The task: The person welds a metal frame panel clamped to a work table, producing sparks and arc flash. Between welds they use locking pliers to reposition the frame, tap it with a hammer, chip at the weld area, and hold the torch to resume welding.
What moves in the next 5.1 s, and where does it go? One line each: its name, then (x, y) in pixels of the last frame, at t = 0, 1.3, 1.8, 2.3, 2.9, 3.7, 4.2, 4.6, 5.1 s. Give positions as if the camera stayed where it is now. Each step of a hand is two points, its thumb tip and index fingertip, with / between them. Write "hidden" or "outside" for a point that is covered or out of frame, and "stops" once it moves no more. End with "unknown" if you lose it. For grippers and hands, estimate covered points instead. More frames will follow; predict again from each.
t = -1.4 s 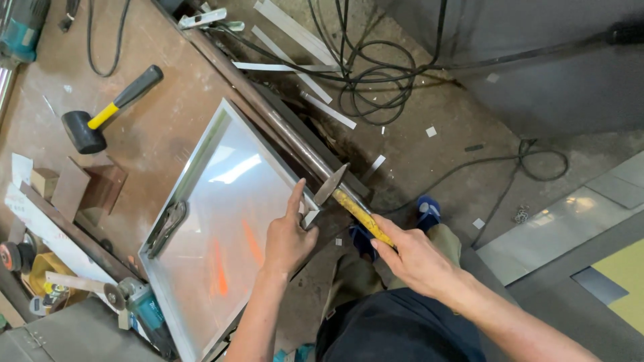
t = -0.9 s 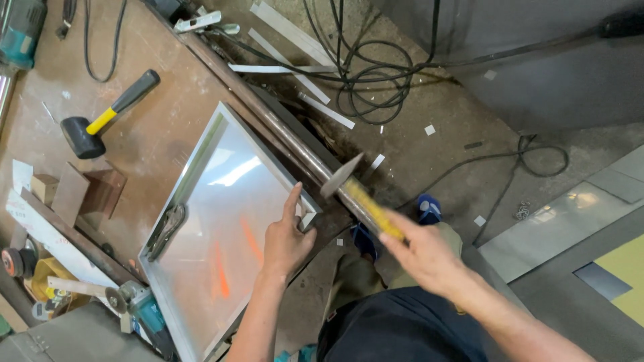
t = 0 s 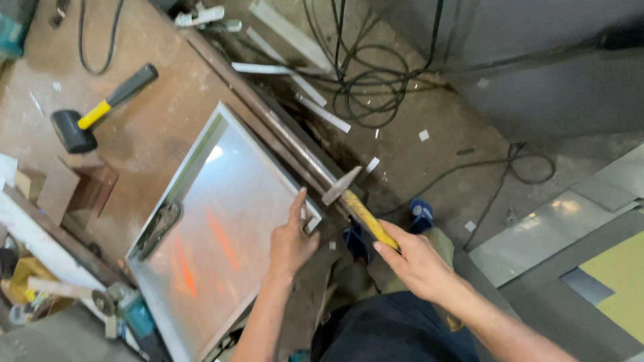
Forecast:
small steel hammer with yellow handle: (368, 220) (381, 234) (229, 256) (234, 255) (234, 250) (276, 258) stops
rectangular metal frame panel: (215, 231) (239, 214) (242, 218) (236, 216) (233, 202) stops
locking pliers: (158, 229) (158, 229) (158, 229) (158, 229) (218, 229) (293, 240) (293, 224) (288, 219) (284, 216)
left hand: (314, 228)/(300, 185) (202, 229)/(189, 221) (162, 280)/(153, 282) (176, 224)/(160, 205) (229, 244)/(225, 244) (261, 290)/(249, 212) (257, 260)/(273, 197) (254, 261)/(271, 198) (256, 254)/(270, 206)
right hand: (376, 245)/(376, 220) (399, 251)/(413, 246) (300, 261)/(302, 244) (294, 260)/(305, 246) (240, 253)/(257, 228) (284, 234)/(276, 225) (296, 215)/(285, 205) (290, 212)/(270, 205) (293, 210)/(275, 204)

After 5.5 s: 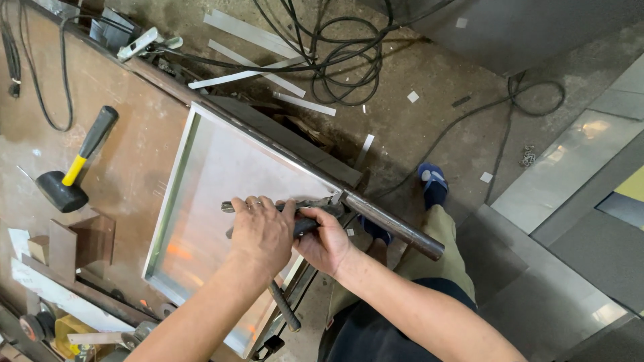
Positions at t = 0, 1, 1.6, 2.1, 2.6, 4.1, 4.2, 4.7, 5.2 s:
locking pliers: (297, 214) (303, 209) (307, 207) (234, 212) (220, 224) stops
black welding electrode holder with rod: hidden hidden hidden hidden hidden outside outside (528, 158) (506, 268)
left hand: (282, 235)/(285, 197) (262, 219)/(277, 197) (263, 218)/(285, 189) (215, 246)/(211, 211) (349, 202)/(325, 163) (332, 213)/(318, 185) (335, 211)/(322, 183) (340, 206)/(320, 171) (327, 201)/(320, 184)
right hand: (303, 207)/(283, 206) (352, 219)/(343, 225) (353, 212)/(354, 197) (358, 205)/(351, 200) (362, 206)/(357, 199) outside outside (483, 186)/(472, 165) (509, 286)/(509, 280)

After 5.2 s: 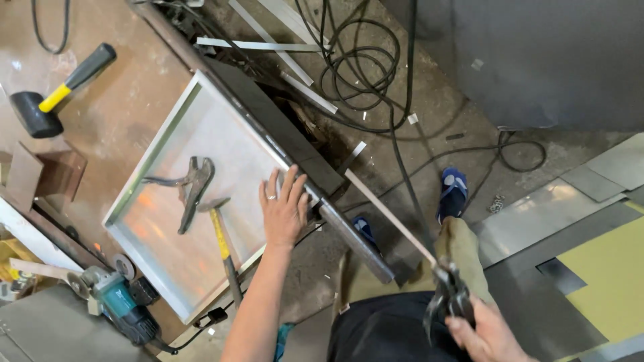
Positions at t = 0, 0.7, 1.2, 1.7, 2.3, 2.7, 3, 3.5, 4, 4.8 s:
black welding electrode holder with rod: (454, 297) (419, 304) (408, 303) (407, 304) (408, 304) (414, 287) (429, 268) (434, 255) (431, 253) (416, 309)
left hand: (305, 194)/(303, 175) (301, 195)/(300, 179) (302, 194)/(300, 179) (300, 196)/(299, 181) (302, 196)/(300, 182) (303, 197)/(302, 182) (302, 198)/(301, 183) (301, 201)/(300, 184) (301, 209)/(295, 178) (302, 197)/(299, 181)
right hand: (452, 314)/(454, 308) (414, 317)/(407, 306) (404, 314)/(402, 302) (404, 316)/(403, 297) (404, 316)/(400, 297) (411, 296)/(409, 309) (432, 278)/(433, 301) (437, 245)/(437, 274) (432, 251)/(436, 277) (415, 322)/(415, 297)

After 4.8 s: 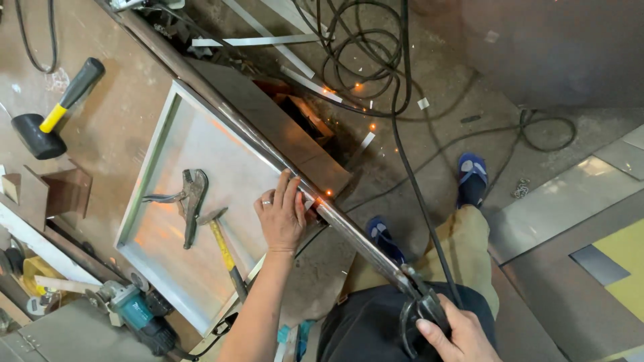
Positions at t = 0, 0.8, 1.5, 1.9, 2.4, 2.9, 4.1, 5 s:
black welding electrode holder with rod: (426, 304) (416, 301) (417, 300) (415, 300) (420, 302) (416, 301) (419, 300) outside
left hand: (300, 194)/(296, 178) (299, 195)/(297, 179) (300, 197)/(296, 178) (300, 196)/(298, 178) (302, 195)/(295, 177) (299, 196)/(296, 181) (300, 196)/(297, 181) (321, 189)/(315, 169)
right hand: (425, 317)/(425, 290) (412, 314)/(411, 300) (415, 313)/(414, 292) (412, 313)/(412, 292) (423, 312)/(414, 292) (414, 316)/(415, 290) (416, 313)/(415, 289) outside

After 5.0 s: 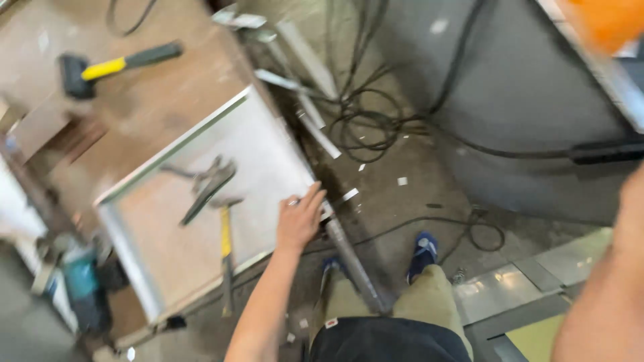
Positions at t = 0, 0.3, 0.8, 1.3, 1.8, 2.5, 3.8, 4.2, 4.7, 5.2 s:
small steel hammer with yellow handle: (225, 238) (225, 238) (246, 251) (408, 221) (403, 223) (377, 224) (341, 264) (289, 221) (276, 218) (276, 218)
black welding electrode holder with rod: (612, 152) (611, 141) (609, 123) (609, 123) (609, 123) (609, 123) (609, 123) (609, 123) outside hidden
left hand: (318, 210)/(320, 192) (320, 212)/(319, 196) (259, 254)/(253, 265) (347, 235)/(328, 202) (337, 217)/(340, 197) (335, 212)/(340, 197) (331, 211)/(336, 197) (329, 211)/(337, 194) (341, 210)/(343, 192) (344, 212)/(345, 197)

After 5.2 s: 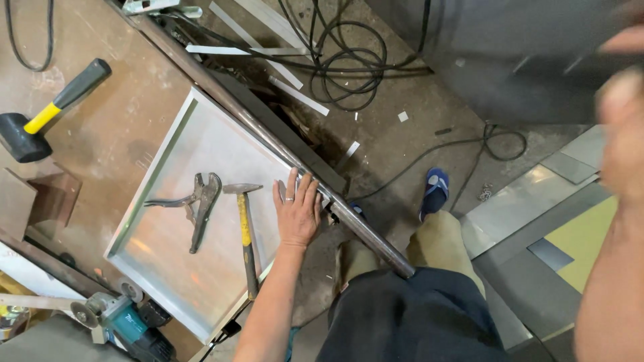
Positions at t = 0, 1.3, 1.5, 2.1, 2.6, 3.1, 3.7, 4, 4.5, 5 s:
black welding electrode holder with rod: hidden (429, 296) (427, 296) (429, 295) (427, 295) (422, 292) (410, 299) (412, 295) (410, 287) (408, 284)
left hand: (318, 198)/(315, 182) (317, 202)/(316, 186) (318, 203)/(316, 186) (318, 203)/(317, 185) (317, 203)/(317, 186) (318, 193)/(315, 177) (306, 190)/(305, 175) (304, 191)/(303, 176) (302, 195)/(303, 180) (317, 203)/(299, 178)

